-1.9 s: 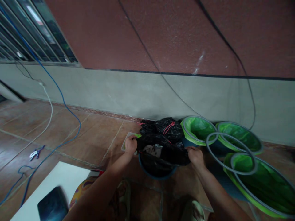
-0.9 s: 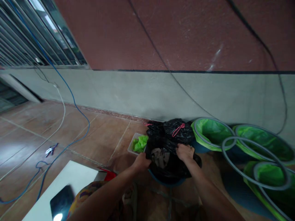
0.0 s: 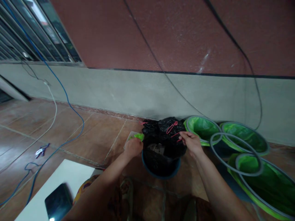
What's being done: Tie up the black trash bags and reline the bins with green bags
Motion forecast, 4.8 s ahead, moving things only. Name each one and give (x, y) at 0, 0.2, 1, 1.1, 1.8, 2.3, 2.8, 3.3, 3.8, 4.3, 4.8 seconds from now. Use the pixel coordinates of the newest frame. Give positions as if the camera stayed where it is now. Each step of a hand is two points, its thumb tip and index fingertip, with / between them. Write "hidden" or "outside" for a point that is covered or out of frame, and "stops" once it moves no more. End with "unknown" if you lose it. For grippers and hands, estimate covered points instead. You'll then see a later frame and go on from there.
black trash bag with red drawstring: (161, 155) (161, 157) (159, 157) (159, 158) (159, 159) (159, 160) (159, 160) (158, 161) (159, 161) (158, 159) (162, 162)
left hand: (141, 143)/(141, 147) (144, 143)/(146, 148) (144, 153)/(148, 149) (146, 153)/(150, 147) (150, 151)/(151, 152) (150, 152)/(151, 153) (154, 147)/(153, 150) (146, 147)/(149, 146) (156, 140)/(155, 139) (150, 130)/(151, 127) (171, 150)/(168, 141)
right hand: (179, 131)/(179, 134) (166, 141)/(166, 141) (148, 151)/(147, 151) (150, 149)/(147, 151) (153, 149)/(154, 150) (155, 149)/(155, 153) (155, 150)/(156, 152) (154, 150)/(153, 150) (150, 150)/(150, 153) (162, 148)/(160, 147) (168, 141)/(166, 143)

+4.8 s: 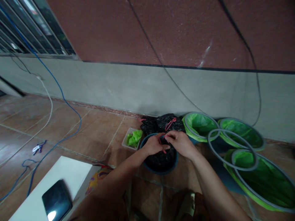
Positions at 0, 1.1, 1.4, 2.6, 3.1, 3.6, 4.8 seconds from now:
left hand: (169, 146)/(166, 137) (171, 131)/(173, 126) (160, 132)/(164, 127) unknown
right hand: (166, 137)/(164, 140) (158, 145)/(158, 139) (164, 136)/(166, 145) (164, 140)/(158, 138) (169, 138)/(166, 134) (171, 145)/(168, 149) (167, 144)/(163, 144)

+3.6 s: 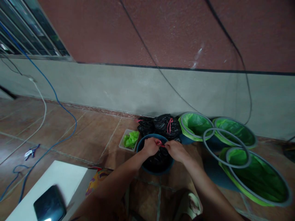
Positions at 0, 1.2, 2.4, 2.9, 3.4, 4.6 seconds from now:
left hand: (160, 145)/(163, 147) (160, 144)/(159, 145) (159, 142)/(158, 144) (160, 142)/(160, 145) (158, 142)/(159, 146) (146, 151)/(143, 156)
right hand: (167, 145)/(164, 150) (163, 144)/(160, 144) (163, 141)/(160, 144) (162, 138)/(161, 143) (164, 145)/(164, 141) (167, 148)/(164, 151)

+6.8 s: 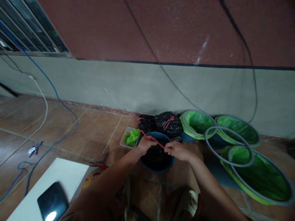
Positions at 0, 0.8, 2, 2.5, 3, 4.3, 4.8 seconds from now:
black trash bag with red drawstring: (157, 157) (158, 158) (158, 159) (158, 158) (157, 157) (135, 127) (144, 102)
left hand: (159, 144)/(156, 142) (156, 142)/(159, 142) (157, 143)/(158, 145) (150, 145)/(153, 145) (148, 145)/(149, 144) (145, 123)/(141, 115) (137, 123)/(132, 117)
right hand: (166, 150)/(165, 154) (159, 143)/(155, 143) (161, 144)/(159, 147) (164, 146)/(163, 149) (164, 147)/(162, 148) unknown

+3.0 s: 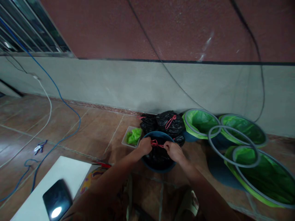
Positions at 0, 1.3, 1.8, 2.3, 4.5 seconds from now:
black trash bag with red drawstring: (159, 157) (136, 127) (145, 101) (147, 116) (129, 115)
left hand: (150, 144)/(151, 143) (147, 123)/(142, 114) (138, 122)/(134, 116) (136, 124)/(135, 121) (117, 120)/(118, 118)

